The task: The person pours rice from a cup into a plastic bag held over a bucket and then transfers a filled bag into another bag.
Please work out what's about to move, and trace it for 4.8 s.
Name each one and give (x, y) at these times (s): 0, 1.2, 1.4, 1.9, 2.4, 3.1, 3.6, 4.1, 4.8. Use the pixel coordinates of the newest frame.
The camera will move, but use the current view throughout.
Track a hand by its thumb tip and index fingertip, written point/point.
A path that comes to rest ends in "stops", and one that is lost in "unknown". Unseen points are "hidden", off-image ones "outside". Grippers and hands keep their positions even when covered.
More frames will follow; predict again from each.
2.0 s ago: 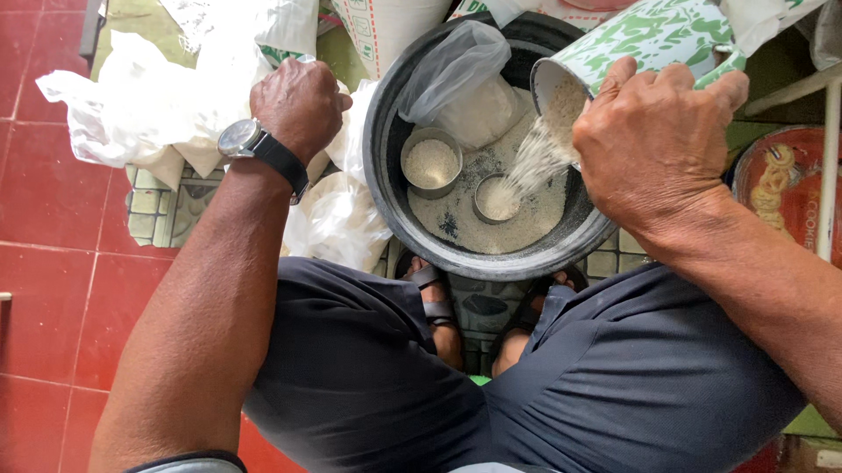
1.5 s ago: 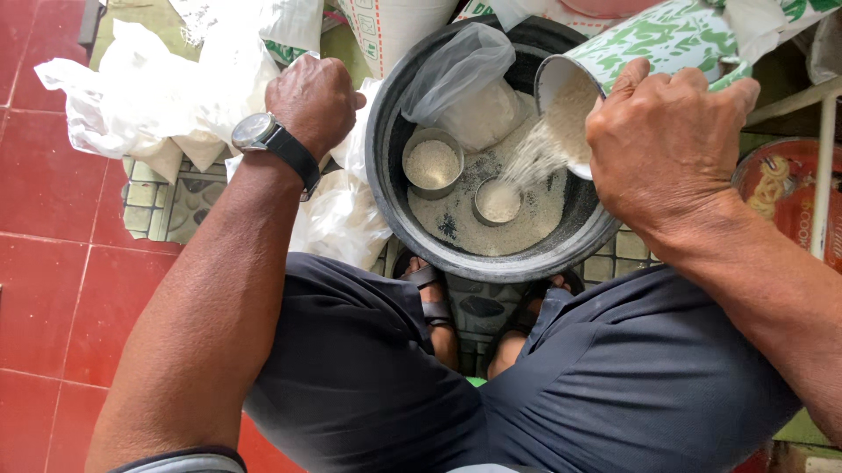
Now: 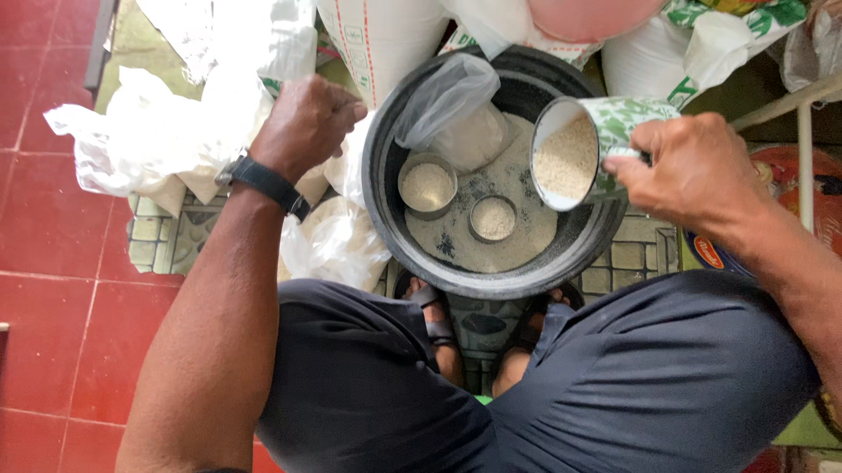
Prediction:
green and white enamel mug: (599, 148) (617, 123) (618, 123) (615, 125) (619, 125) (626, 123) (628, 122) (634, 116) (624, 118)
left hand: (365, 103)/(351, 136) (322, 104)/(315, 134) (310, 103)/(312, 127) (301, 108)/(304, 134) (293, 103)/(297, 119) (295, 101)/(298, 112) (290, 106)/(289, 134) (292, 105)/(299, 122) (290, 104)/(291, 132)
right hand: (608, 165)/(656, 186) (613, 169)/(666, 191) (618, 170)/(674, 192) (617, 175)/(673, 199) (619, 180)/(669, 201) (625, 185)/(673, 208) (626, 183)/(674, 204) (629, 181)/(673, 205) (623, 183)/(667, 208)

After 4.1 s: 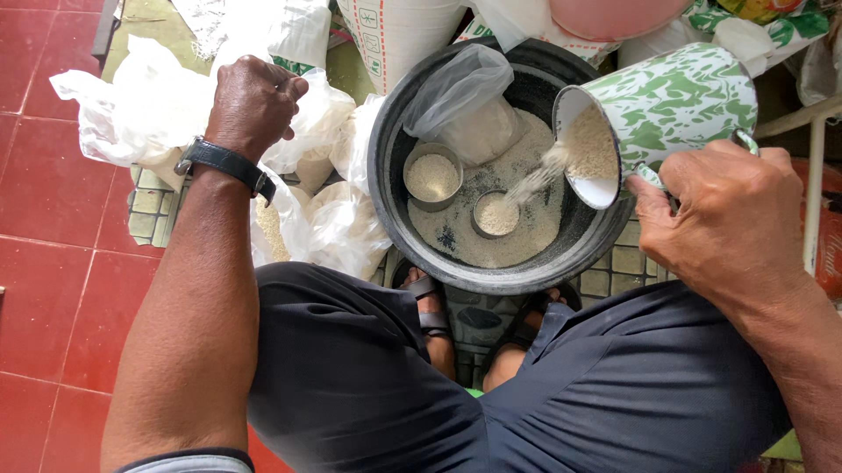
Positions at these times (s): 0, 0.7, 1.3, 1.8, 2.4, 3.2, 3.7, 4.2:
green and white enamel mug: (649, 117) (639, 118) (648, 111) (643, 115) (639, 111) (643, 109) (639, 102) (634, 105)
left hand: (302, 84)/(308, 102) (299, 83)/(299, 111) (299, 82)/(289, 114) (298, 81)/(281, 113) (302, 80)/(291, 113) (304, 79)/(293, 114) (310, 78)/(290, 110) (312, 78)/(289, 106)
right hand: (638, 183)/(681, 209) (631, 185)/(675, 213) (634, 182)/(678, 207) (632, 185)/(678, 213) (629, 184)/(670, 211) (631, 179)/(676, 207) (627, 175)/(670, 198) (621, 180)/(662, 203)

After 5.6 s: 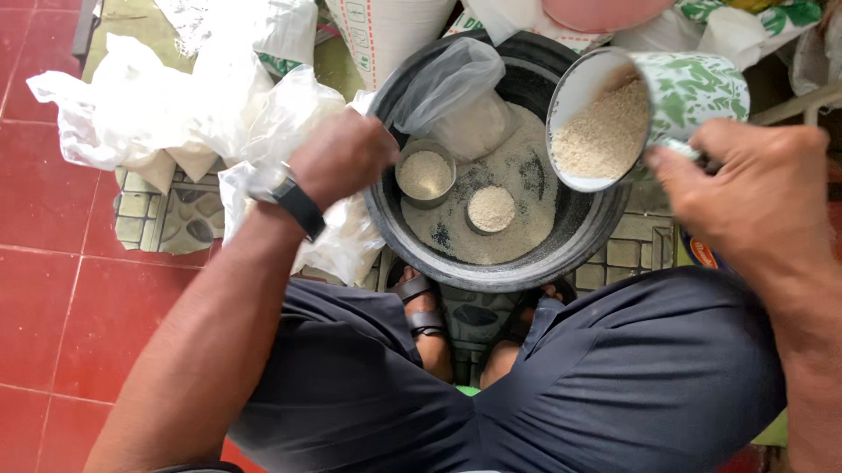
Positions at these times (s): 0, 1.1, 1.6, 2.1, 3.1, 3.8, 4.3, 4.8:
green and white enamel mug: (638, 116) (673, 87) (665, 92) (574, 132) (554, 156) (559, 151) stops
wide metal measuring cup: (425, 173) (425, 173) (425, 173) (425, 173) (431, 176) (431, 190) (439, 205) (445, 195)
left hand: (396, 146)/(381, 172) (501, 244)/(496, 171) (520, 265)/(548, 233) (452, 226)/(456, 220) (414, 196)/(410, 203) (418, 201)/(410, 202) (418, 209)/(413, 214) (428, 210)/(426, 221)
right hand: (651, 152)/(708, 189) (707, 142)/(736, 191) (700, 143)/(731, 195) (577, 161)/(574, 179) (555, 198)/(551, 206) (481, 233)/(492, 186) (502, 235)/(487, 196) (494, 243)/(491, 201)

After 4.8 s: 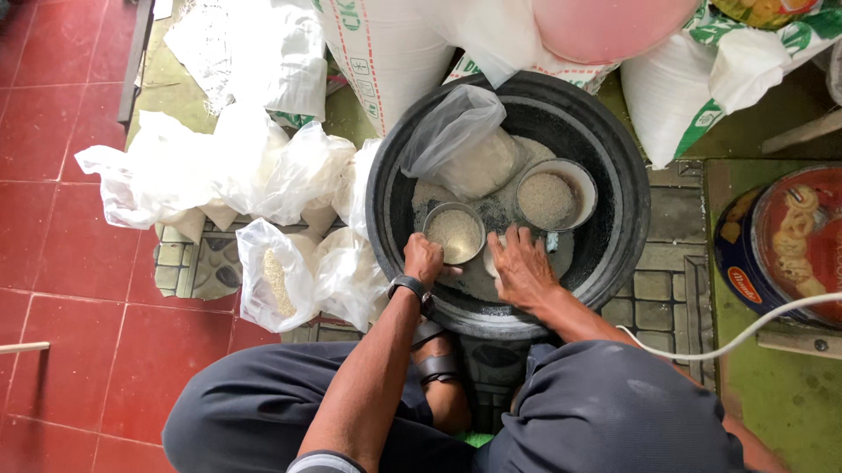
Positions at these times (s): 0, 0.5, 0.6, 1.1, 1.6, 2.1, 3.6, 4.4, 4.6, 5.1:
tall narrow metal measuring cup: (500, 256) (532, 245) (534, 240) (534, 219) (533, 209) (552, 179) (518, 181) (505, 170) stops
left hand: (439, 247)/(437, 257) (432, 221)/(427, 232) (469, 201)/(457, 218) (503, 172)/(526, 185) (499, 166)/(518, 167) (416, 178)/(397, 214) (243, 159)/(261, 180) (242, 167)/(256, 188) (246, 168)/(259, 195) (265, 178)/(274, 200)
right hand: (504, 281)/(498, 239) (545, 274)/(528, 208) (552, 269)/(529, 201) (527, 278)/(531, 165) (557, 197)/(542, 182) (565, 164)/(578, 138) (529, 175)/(563, 139) (514, 162)/(558, 125) (509, 157)/(554, 126) (503, 155)/(540, 128)

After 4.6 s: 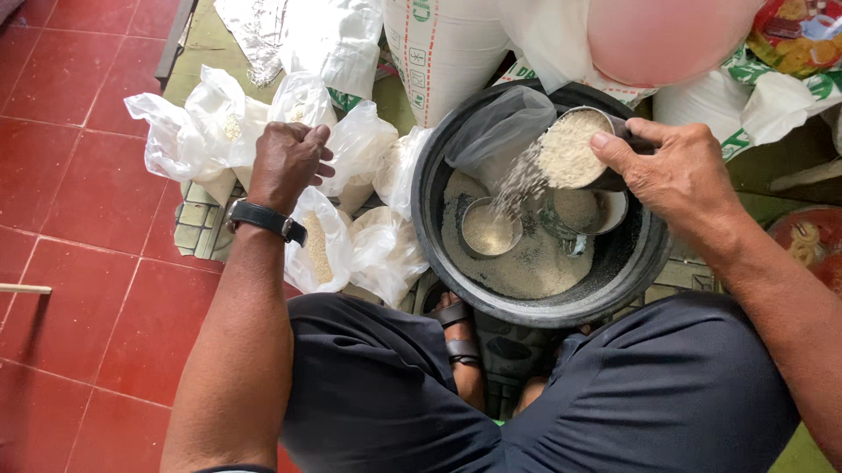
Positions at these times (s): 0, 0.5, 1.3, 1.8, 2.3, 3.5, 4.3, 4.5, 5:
left hand: (327, 127)/(333, 155) (340, 140)/(343, 163) (337, 139)/(341, 160) (337, 138)/(340, 160) (330, 135)/(335, 154) stops
right hand: (593, 142)/(627, 124) (586, 141)/(614, 125) (597, 141)/(616, 123) (590, 140)/(630, 112) (585, 143)/(631, 112) (580, 142)/(629, 101) (575, 141)/(620, 134) (573, 141)/(621, 142) (570, 145)/(617, 111)

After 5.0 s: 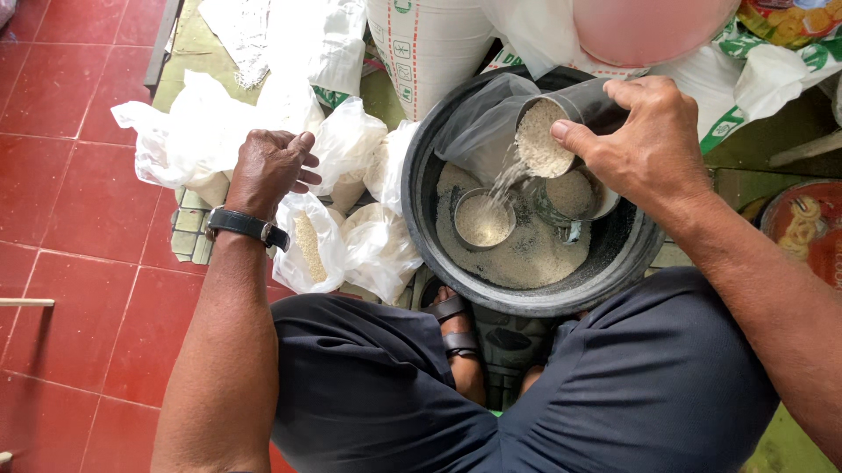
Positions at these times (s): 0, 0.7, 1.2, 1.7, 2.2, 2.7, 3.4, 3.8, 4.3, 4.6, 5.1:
tall narrow metal measuring cup: (571, 126) (560, 127) (551, 126) (554, 122) (564, 117) (576, 114) (591, 115) (585, 115) (575, 115) (568, 114) (562, 109)
right hand: (555, 130)/(602, 93) (543, 135)/(587, 91) (532, 136)/(575, 89) (536, 131)/(582, 91) (545, 126)/(591, 91) (558, 123)/(609, 113) (572, 129)/(634, 126) (565, 129)/(631, 123) (556, 131)/(610, 113) (550, 131)/(606, 119) (542, 128)/(602, 112)

